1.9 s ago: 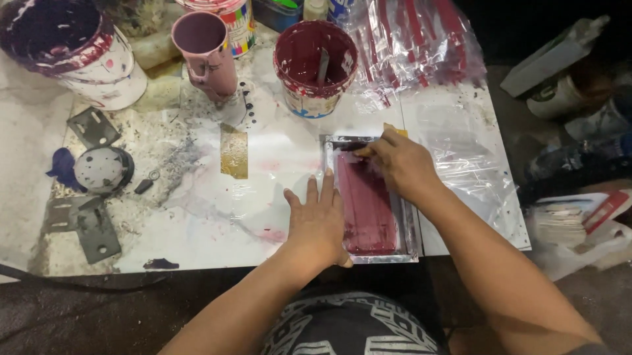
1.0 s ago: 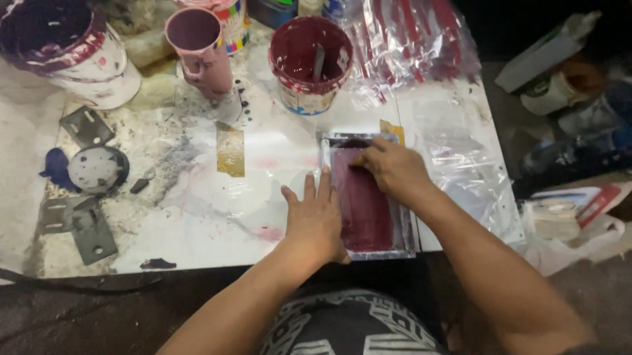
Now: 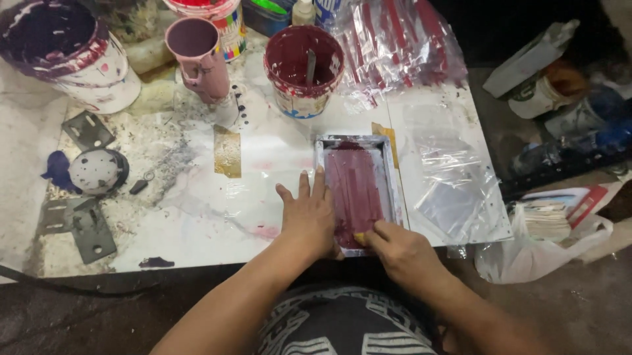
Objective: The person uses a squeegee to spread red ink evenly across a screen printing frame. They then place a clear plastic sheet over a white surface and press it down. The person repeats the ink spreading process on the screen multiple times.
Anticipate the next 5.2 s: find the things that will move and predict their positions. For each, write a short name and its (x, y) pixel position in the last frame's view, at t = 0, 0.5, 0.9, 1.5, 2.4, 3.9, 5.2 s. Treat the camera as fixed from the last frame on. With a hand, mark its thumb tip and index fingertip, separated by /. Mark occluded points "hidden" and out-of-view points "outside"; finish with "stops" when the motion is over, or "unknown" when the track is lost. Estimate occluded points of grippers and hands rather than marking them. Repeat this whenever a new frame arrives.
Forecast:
small yellow squeegee: (363, 238) (357, 158) (352, 162) (356, 145) (363, 206) (364, 238) (357, 206)
right hand: (365, 243)/(370, 241) (360, 156)/(362, 157) (359, 161)/(360, 158) (359, 146)/(358, 147) (368, 210)/(363, 207) (366, 242)/(365, 236) (362, 210)/(362, 210)

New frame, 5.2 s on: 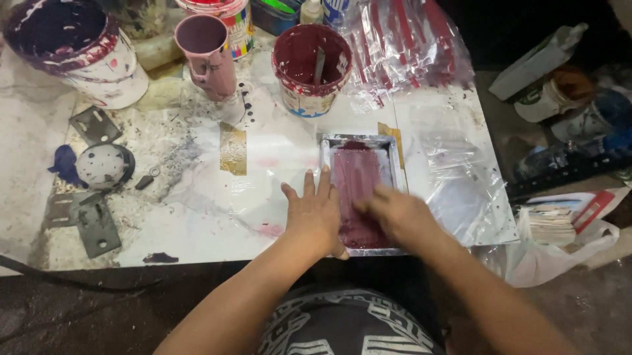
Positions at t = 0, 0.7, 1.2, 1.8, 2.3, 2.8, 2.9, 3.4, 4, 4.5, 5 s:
small yellow squeegee: (363, 205) (371, 246) (380, 247) (380, 247) (380, 247) (380, 247) (380, 247) (380, 247) (329, 252) (317, 256) (321, 254)
metal screen printing frame with red ink: (362, 195) (362, 195) (362, 195) (362, 195) (365, 198) (366, 199) (365, 198) (367, 196) (322, 191) (307, 198) (313, 200)
left hand: (345, 259)/(333, 189) (345, 257)/(332, 186) (337, 213)/(330, 186) (335, 195)/(328, 191) (334, 193)/(318, 194) (327, 200)/(320, 201) (329, 199)/(322, 200) (325, 196)/(320, 193) (272, 194)/(271, 190) (259, 201)/(258, 200) (265, 204)/(266, 205)
right hand: (368, 209)/(367, 209) (381, 251)/(368, 240) (413, 204)/(416, 200) (411, 192)/(412, 194) (408, 192)/(412, 195) (407, 191)/(410, 194) (407, 191)/(410, 194) (414, 186)/(410, 191) (405, 188)/(413, 193) (370, 225)/(371, 236) (359, 247)/(357, 245)

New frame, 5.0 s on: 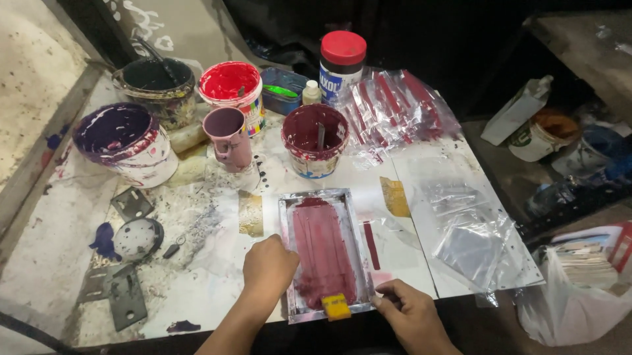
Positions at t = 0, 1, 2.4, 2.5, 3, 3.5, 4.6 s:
left hand: (280, 262)/(282, 264) (289, 258)/(287, 262) (289, 263)/(287, 265) (289, 262)/(288, 264) (288, 263)/(289, 264) (285, 263)/(288, 266) (298, 255)/(289, 242)
right hand: (375, 299)/(373, 297) (382, 300)/(378, 302) (382, 301)/(380, 304) (382, 301)/(379, 304) (383, 300)/(378, 301) (381, 300)/(379, 304) (376, 299)/(374, 277)

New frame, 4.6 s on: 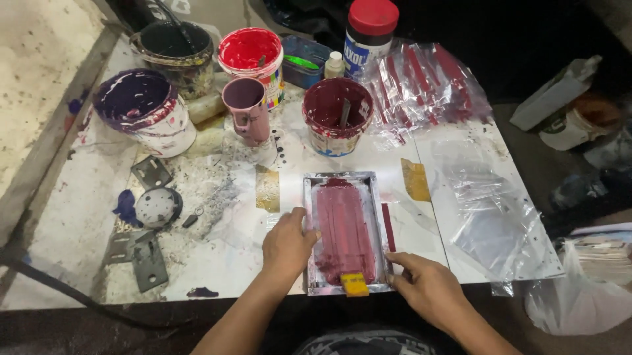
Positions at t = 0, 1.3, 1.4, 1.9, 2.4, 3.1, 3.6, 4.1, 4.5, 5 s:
small yellow squeegee: (354, 285) (348, 277) (349, 273) (335, 179) (345, 280) (339, 190) (337, 185) (351, 274) (341, 189) (344, 246)
left hand: (314, 231)/(305, 217) (320, 296)/(307, 221) stops
right hand: (391, 278)/(389, 257) (348, 277)/(360, 278) (348, 271)/(358, 274) (337, 180)/(332, 164) (350, 285)/(354, 286) (338, 189)/(339, 191) (336, 187)/(344, 190) (351, 274)/(361, 275) (338, 190)/(339, 189) (341, 251)/(345, 248)

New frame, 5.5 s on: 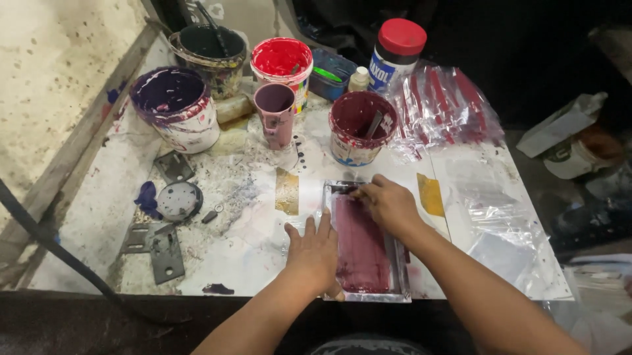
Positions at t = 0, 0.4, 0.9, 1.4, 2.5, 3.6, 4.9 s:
small yellow squeegee: (358, 194) (360, 239) (367, 245) (361, 212) (394, 258) (361, 200) (361, 201)
right hand: (361, 198)/(361, 195) (365, 242)/(364, 240) (361, 246)/(365, 239) (361, 212)/(363, 213) (404, 262)/(390, 254) (365, 201)/(364, 199) (363, 200)/(362, 200)

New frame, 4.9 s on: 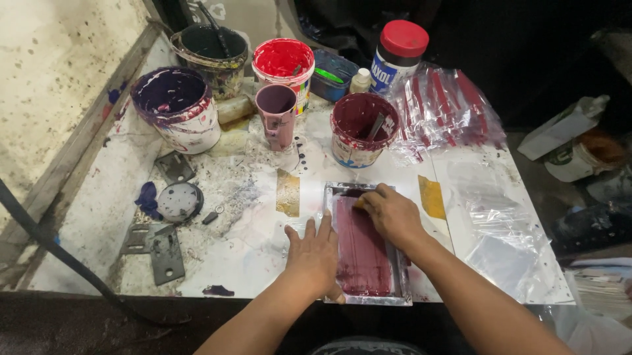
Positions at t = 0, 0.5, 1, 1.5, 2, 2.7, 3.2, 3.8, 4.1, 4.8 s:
small yellow squeegee: (361, 203) (362, 197) (363, 221) (361, 250) (364, 292) (365, 209) (368, 282) (373, 294) stops
left hand: (344, 304)/(333, 230) (344, 304)/(333, 229) (343, 304)/(332, 231) (341, 302)/(332, 229) (341, 303)/(332, 233) (344, 304)/(331, 231) (342, 302)/(332, 231) (343, 272)/(330, 231) (327, 239)/(317, 231) (325, 240)/(321, 252)
right hand: (364, 202)/(362, 202) (366, 193)/(366, 193) (367, 228)/(364, 222) (368, 250)/(366, 242) (375, 304)/(365, 290) (367, 208)/(365, 207) (377, 294)/(369, 280) (379, 312)/(382, 285) (445, 256)/(444, 245) (443, 264)/(440, 251)

